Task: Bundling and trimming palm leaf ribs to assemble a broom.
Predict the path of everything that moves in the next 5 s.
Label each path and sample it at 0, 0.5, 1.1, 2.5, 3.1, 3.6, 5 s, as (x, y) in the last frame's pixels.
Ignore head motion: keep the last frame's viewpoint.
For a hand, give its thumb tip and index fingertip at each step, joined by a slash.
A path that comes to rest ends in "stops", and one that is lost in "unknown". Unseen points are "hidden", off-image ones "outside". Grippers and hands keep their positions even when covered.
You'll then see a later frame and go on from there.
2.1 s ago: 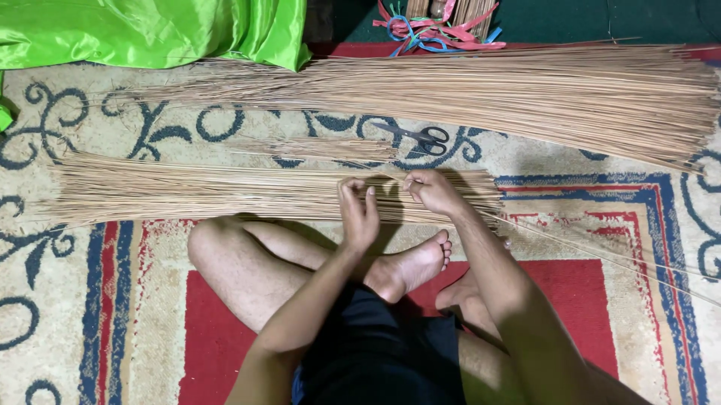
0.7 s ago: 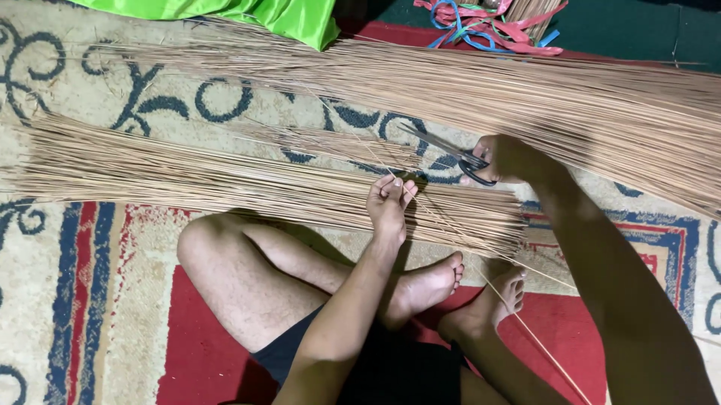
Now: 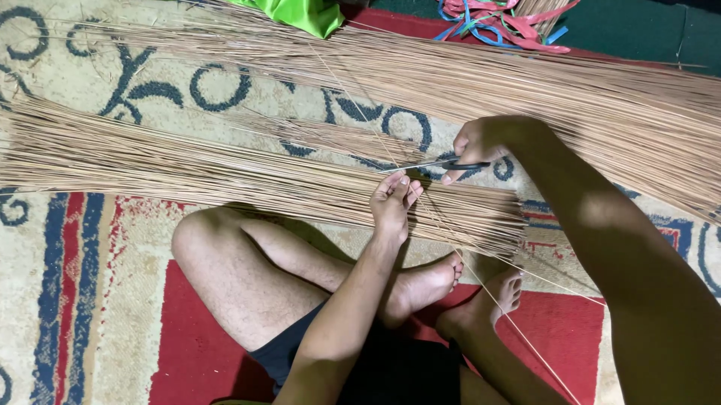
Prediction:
black-handled scissors: (442, 163) (435, 162) (435, 163) (433, 162) (433, 162) (428, 164) (458, 144)
few long thin palm ribs: (456, 247) (456, 247) (457, 247) (458, 246) (460, 248) (465, 252) (509, 240)
left hand: (403, 178)/(403, 172) (408, 178)/(407, 171) (407, 177)/(406, 172) (408, 178)/(407, 173) (406, 179)/(405, 174) (401, 185)/(399, 179) (287, 135)/(283, 129)
right hand: (448, 182)/(460, 170) (446, 175)/(458, 172) (445, 179)/(459, 170) (442, 183)/(461, 170) (443, 186)/(456, 169) (436, 186)/(446, 163) (451, 209)/(449, 218)

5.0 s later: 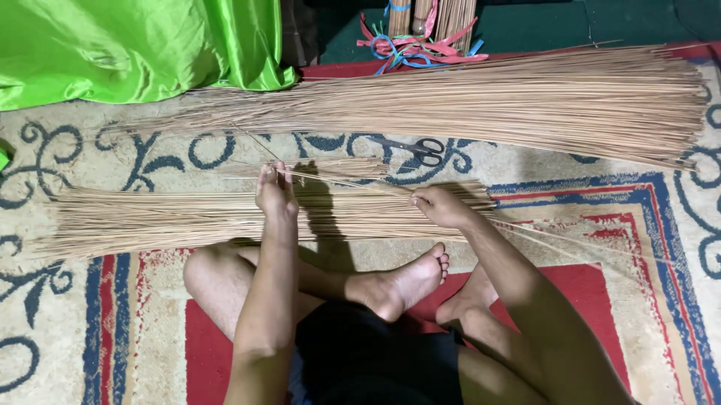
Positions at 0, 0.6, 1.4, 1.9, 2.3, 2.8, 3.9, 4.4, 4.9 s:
few long thin palm ribs: (473, 216) (480, 211) (393, 201) hidden hidden hidden hidden hidden hidden
left hand: (268, 171)/(265, 168) (379, 208)/(384, 201) (367, 210)/(374, 206) (328, 211)/(328, 207) (347, 218)/(353, 216) (349, 215)/(347, 212) (366, 228)/(356, 198) stops
right hand: (413, 199)/(415, 208) (404, 206)/(399, 206) (403, 210)/(397, 206) (425, 205)/(423, 201) (418, 213)/(416, 212) (418, 212)/(417, 209) (488, 195)/(498, 192) (497, 180)/(487, 183) (515, 184)/(508, 190)

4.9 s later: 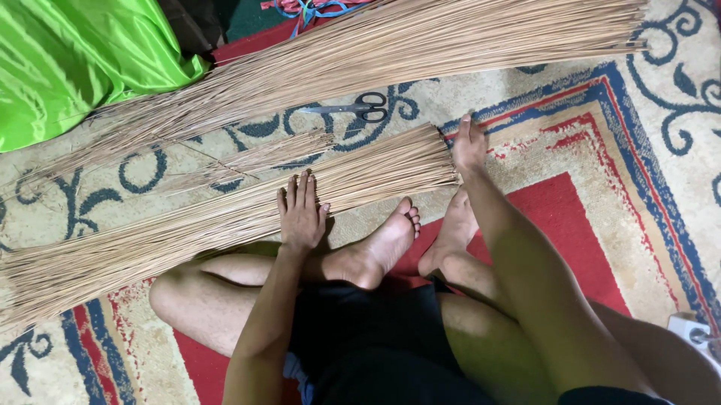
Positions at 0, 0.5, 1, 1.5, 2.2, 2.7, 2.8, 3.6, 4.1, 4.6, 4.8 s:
short palm rib tip offcut: (223, 164) (223, 164) (223, 164) (223, 164) (187, 154) hidden hidden hidden hidden hidden hidden
left hand: (329, 205)/(311, 178) (329, 205)/(311, 178) (329, 206)/(311, 179) (330, 205)/(311, 179) (217, 170)/(215, 159) (213, 163)/(216, 161) (230, 166)/(230, 165) (253, 100)/(251, 98) (251, 96)/(255, 96) (245, 99)/(248, 96) (253, 117)/(249, 102)
right hand: (465, 116)/(462, 124) (457, 134)/(453, 153) (465, 128)/(457, 154) (440, 133)/(446, 159) (333, 160)/(334, 148) (333, 144)/(334, 134) (342, 136)/(343, 121) (353, 120)/(346, 108) (342, 124)/(338, 111) (333, 122)/(331, 111) (336, 128)/(334, 116)

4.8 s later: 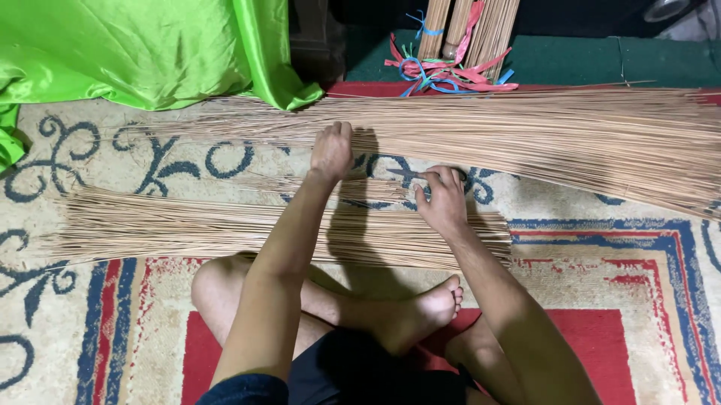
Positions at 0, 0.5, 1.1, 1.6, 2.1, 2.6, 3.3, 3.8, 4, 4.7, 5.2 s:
medium bundle of trimmed palm ribs: (282, 232) (289, 238) (286, 246) (286, 247) (282, 245) (284, 249) (292, 242) (295, 236) (296, 237) (300, 238) (294, 240)
left hand: (344, 150)/(347, 136) (348, 237)/(351, 233) (346, 249)/(352, 243) (340, 261)/(348, 253) (321, 254)/(328, 236) (318, 239)/(318, 236) (378, 234)/(373, 232) (395, 241)/(397, 238) (401, 245)/(404, 243) stops
right hand: (417, 188)/(420, 177) (405, 230)/(401, 223) (407, 256)/(405, 252) (371, 256)/(369, 250) (377, 238)/(378, 236) (418, 252)/(417, 248) (463, 239)/(458, 235) (498, 251)/(490, 246) (500, 257)/(496, 254) stops

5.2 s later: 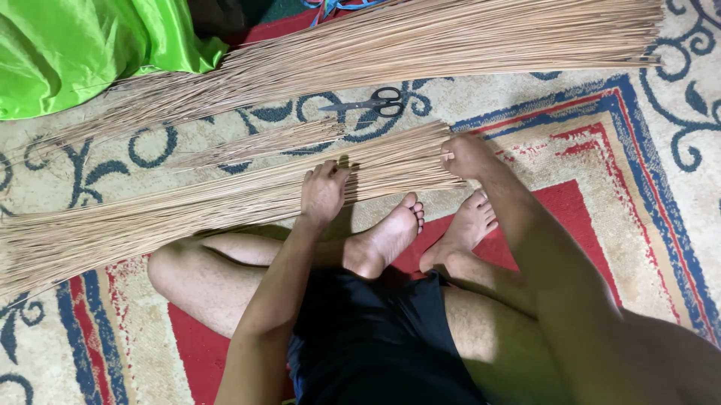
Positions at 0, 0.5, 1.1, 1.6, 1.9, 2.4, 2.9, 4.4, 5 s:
thin pinch of long palm ribs: hidden (353, 144) (354, 145) (356, 144) (355, 143) (343, 145) (333, 162) (345, 177) (361, 178)
left hand: (344, 179)/(348, 176) (313, 162)/(317, 160) (307, 165)/(311, 167) (311, 162)/(312, 166) (310, 161)/(311, 162) (293, 164)/(295, 168) (311, 178)/(313, 178) (315, 189)/(320, 188) (296, 194)/(296, 193)
right hand: (443, 163)/(443, 163) (441, 120)/(442, 117) (438, 108)/(457, 92) (441, 112)/(454, 102) (447, 114)/(464, 101) (464, 113)/(477, 103) (432, 107)/(444, 90) (357, 181)/(350, 181) (380, 180)/(380, 184)

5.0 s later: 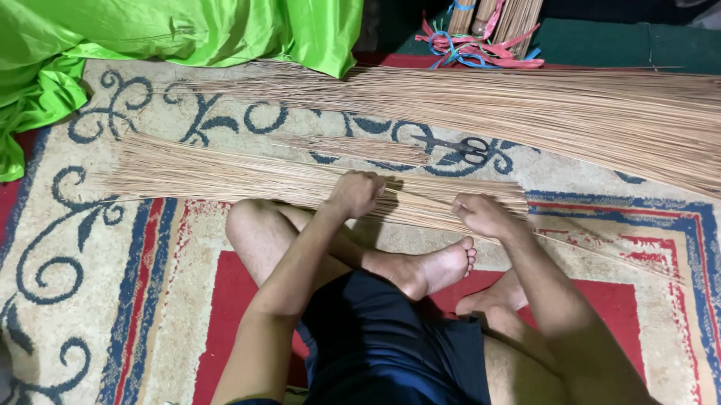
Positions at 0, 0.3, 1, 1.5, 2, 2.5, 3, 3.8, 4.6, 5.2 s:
black-handled scissors: (457, 146) (457, 146) (457, 146) (457, 146) (457, 146) (457, 146) (459, 148) (442, 125) (404, 133) (398, 136)
thin pinch of long palm ribs: (439, 202) (436, 203) (459, 210) (459, 212) (458, 215) (465, 216) (474, 199) (450, 197) (435, 198) (431, 197)
left hand: (375, 196)/(374, 196) (388, 199)/(387, 199) (378, 190)/(379, 185) (333, 172)/(343, 160) (338, 172)/(340, 161) (343, 162)/(347, 152) (357, 156)/(361, 148) (378, 152)/(376, 148) (389, 159)/(388, 154) (388, 160)/(387, 155)
right hand: (459, 210)/(454, 214) (438, 205)/(432, 207) (396, 193)/(391, 195) (401, 196)/(396, 204) (402, 199)/(396, 205) (407, 198)/(400, 204) (471, 159)/(476, 150) (455, 153)/(467, 132) (412, 145)/(430, 137) (411, 147)/(429, 137)

